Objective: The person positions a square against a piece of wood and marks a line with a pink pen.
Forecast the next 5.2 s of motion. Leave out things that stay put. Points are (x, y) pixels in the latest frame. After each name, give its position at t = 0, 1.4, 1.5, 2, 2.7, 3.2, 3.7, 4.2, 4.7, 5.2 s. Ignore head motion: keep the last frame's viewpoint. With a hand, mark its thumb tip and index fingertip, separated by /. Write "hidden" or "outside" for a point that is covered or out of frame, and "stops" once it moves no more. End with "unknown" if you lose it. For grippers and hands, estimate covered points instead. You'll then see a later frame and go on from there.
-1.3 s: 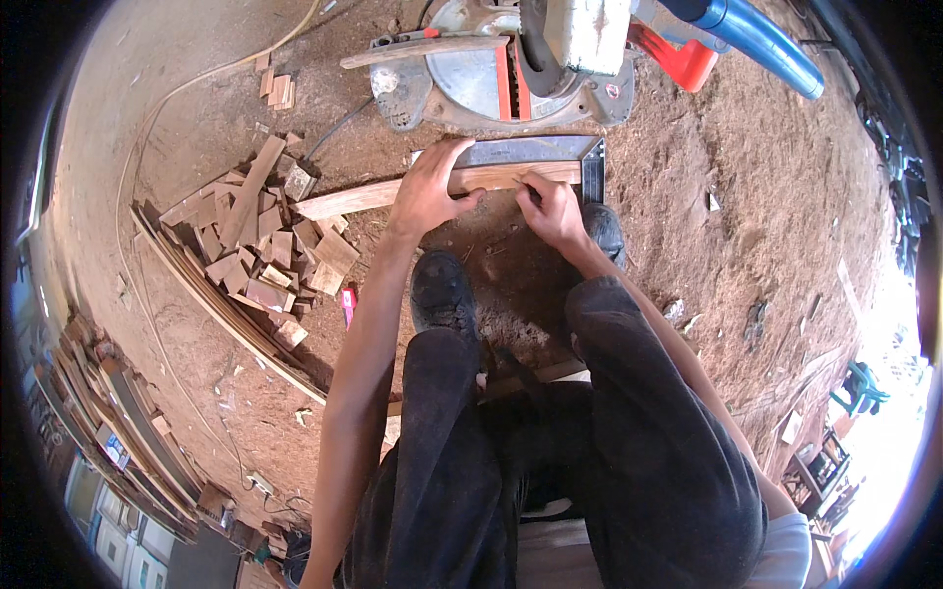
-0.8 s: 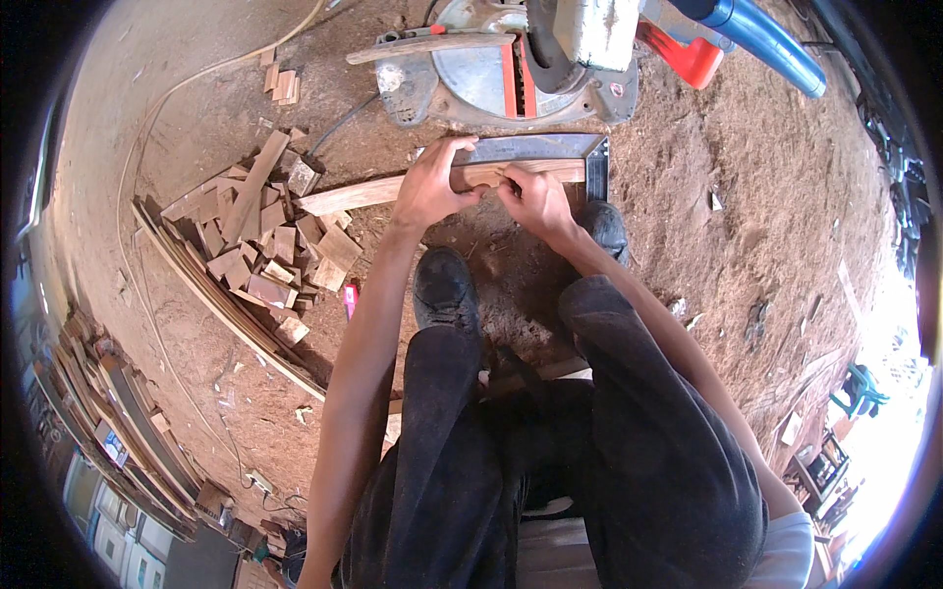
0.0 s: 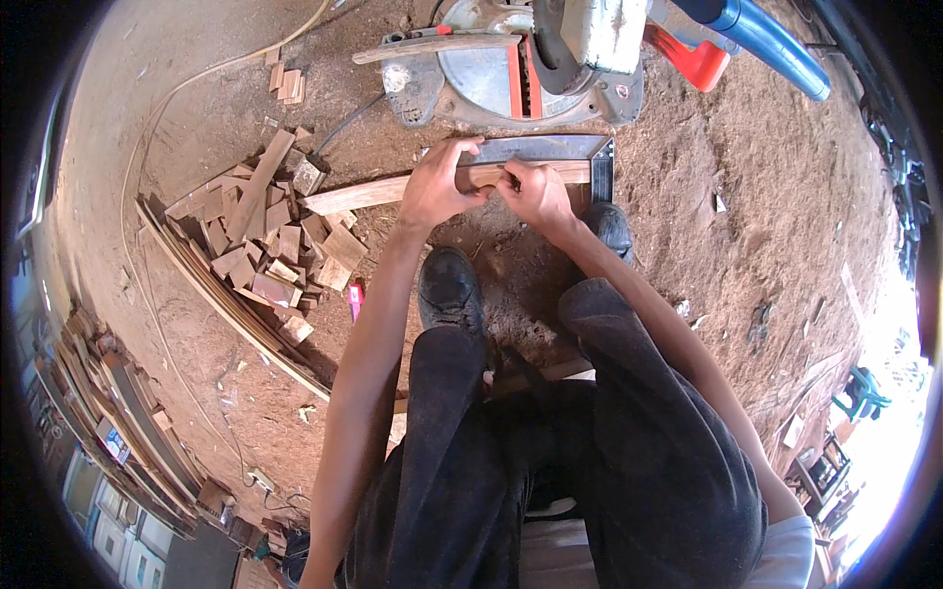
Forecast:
small thin marking pen: (510, 178) hidden hidden hidden hidden (489, 186) (495, 186) (485, 182) stops
left hand: (483, 188)/(473, 150) (484, 187)/(467, 155) (485, 187)/(466, 155) (483, 193)/(466, 151) (468, 190)/(451, 148) (463, 193)/(450, 153) stops
right hand: (500, 180)/(508, 179) (497, 182)/(509, 183) (498, 185)/(509, 185) (512, 226)/(518, 222) (507, 217)/(511, 213) (481, 189)/(482, 181) (488, 193)/(492, 189) (479, 188)/(487, 188) (473, 187)/(481, 184) (472, 184)/(482, 186)

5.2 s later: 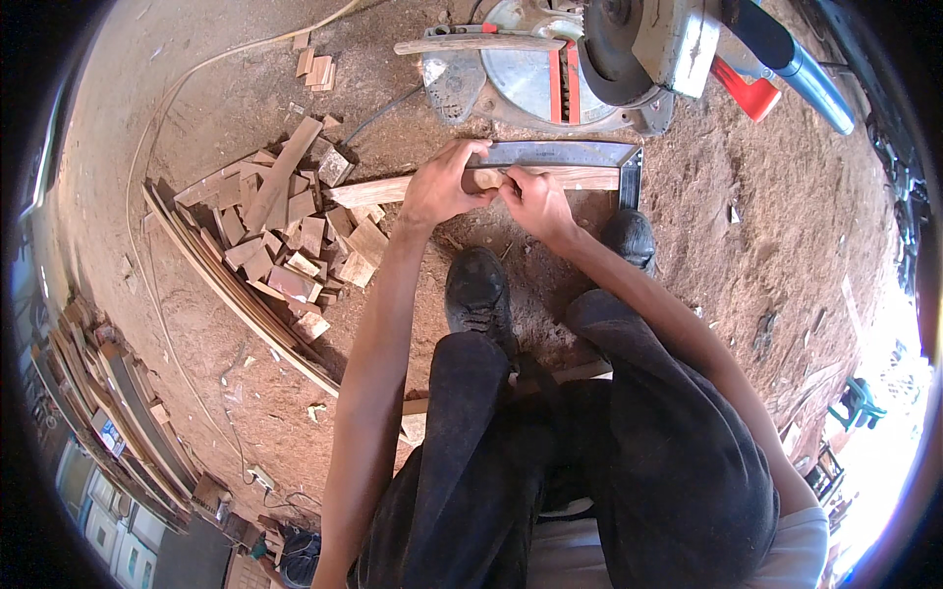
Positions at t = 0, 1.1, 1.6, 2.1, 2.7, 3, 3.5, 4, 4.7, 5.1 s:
small thin marking pen: (510, 183) (515, 191) (514, 181) (513, 180) (512, 181) (513, 180) (511, 178) (509, 178) (510, 194) (523, 200)
right hand: (502, 185)/(512, 187) (508, 194)/(513, 193) (502, 181)/(512, 181) (502, 181)/(515, 184) (501, 181)/(513, 182) (502, 179)/(513, 181) (497, 181)/(509, 184) (497, 180)/(511, 185) (502, 202)/(511, 197) (515, 200)/(519, 196)

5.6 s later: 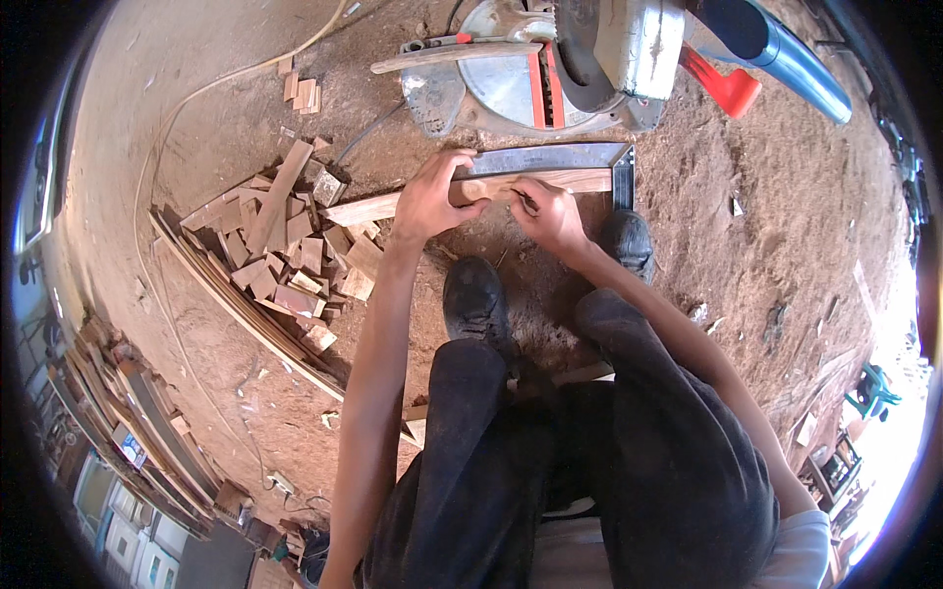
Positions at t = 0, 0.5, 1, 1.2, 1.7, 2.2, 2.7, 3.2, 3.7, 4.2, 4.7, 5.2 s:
small thin marking pen: (523, 197) (501, 192) (500, 191) (499, 191) hidden hidden hidden hidden hidden hidden hidden (498, 187)
left hand: (484, 200)/(468, 163) (477, 202)/(470, 163) (479, 203)/(472, 163) (480, 202)/(472, 162) (488, 203)/(480, 153) (488, 203)/(483, 149) (486, 202)/(483, 152) (487, 203)/(484, 151) (488, 202)/(484, 151) (467, 212)/(454, 160) stops
right hand: (510, 198)/(517, 190) (495, 192)/(504, 185) (494, 191)/(502, 182) (492, 193)/(501, 183) (487, 195)/(492, 190) (490, 199)/(495, 190) (495, 191)/(504, 191) (495, 192)/(504, 192) (497, 190)/(505, 189) (585, 217)/(589, 215) (618, 269)/(604, 254) (489, 189)/(492, 181)

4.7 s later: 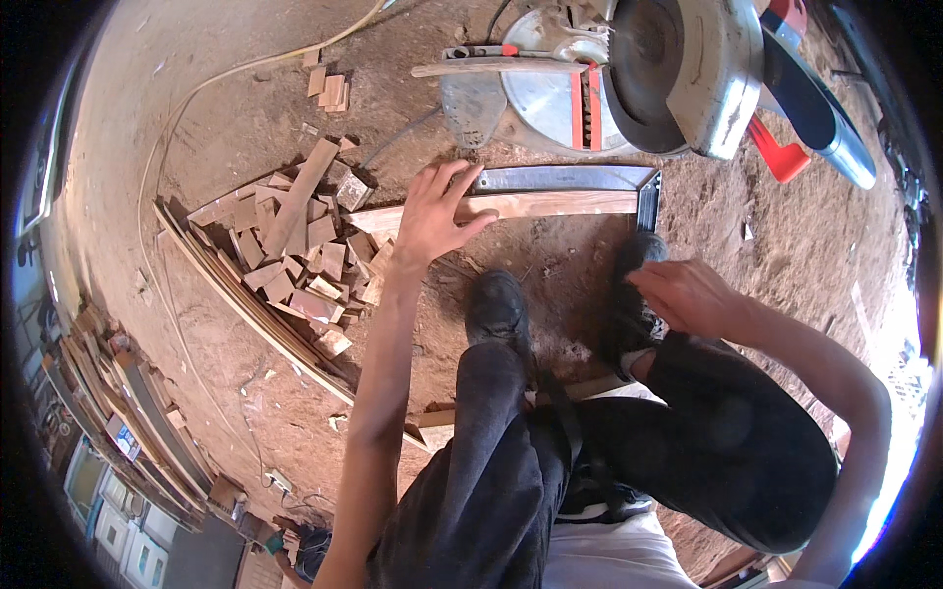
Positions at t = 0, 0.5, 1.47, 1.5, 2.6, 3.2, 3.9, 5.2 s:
small thin marking pen: hidden (531, 202) (498, 207) (498, 207) (497, 210) hidden hidden hidden
left hand: (492, 219)/(483, 168) (494, 221)/(484, 169) (482, 219)/(482, 169) (482, 220)/(483, 169) (485, 221)/(483, 191) stops
right hand: (644, 293)/(632, 278) (521, 203)/(525, 196) (491, 209)/(501, 207) (491, 209)/(501, 207) (484, 211)/(499, 212) (485, 213)/(494, 211) (481, 213)/(483, 213) (519, 230)/(526, 234)

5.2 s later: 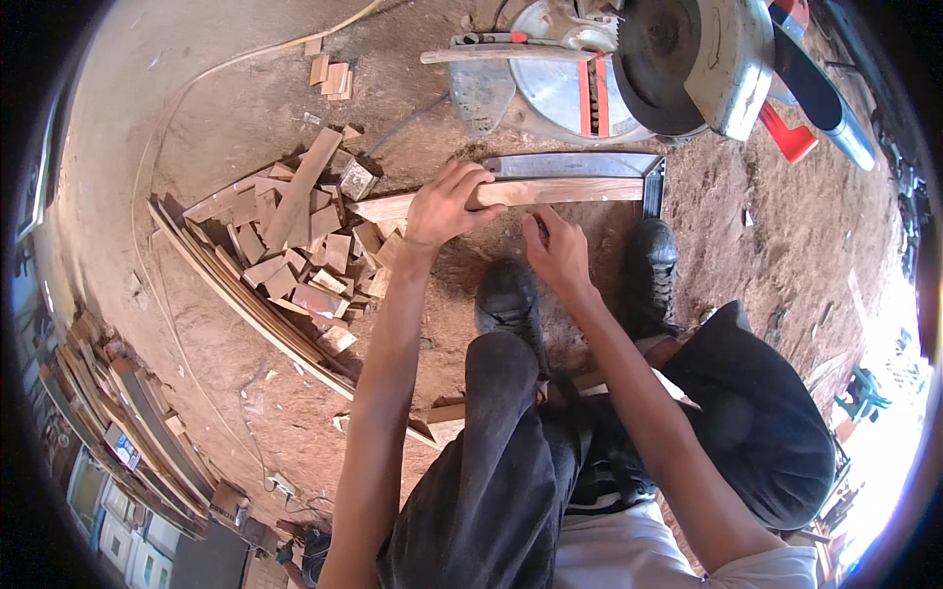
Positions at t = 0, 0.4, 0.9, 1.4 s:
long wooden plank with angled end: (495, 193) (498, 191) (501, 192) (546, 198)
left hand: (502, 208)/(485, 176) (503, 208)/(489, 173) (490, 203)/(482, 177) (525, 220)/(524, 177)
right hand: (527, 219)/(533, 223) (520, 234)/(526, 231) (700, 263)/(706, 256) (736, 204)/(737, 218)

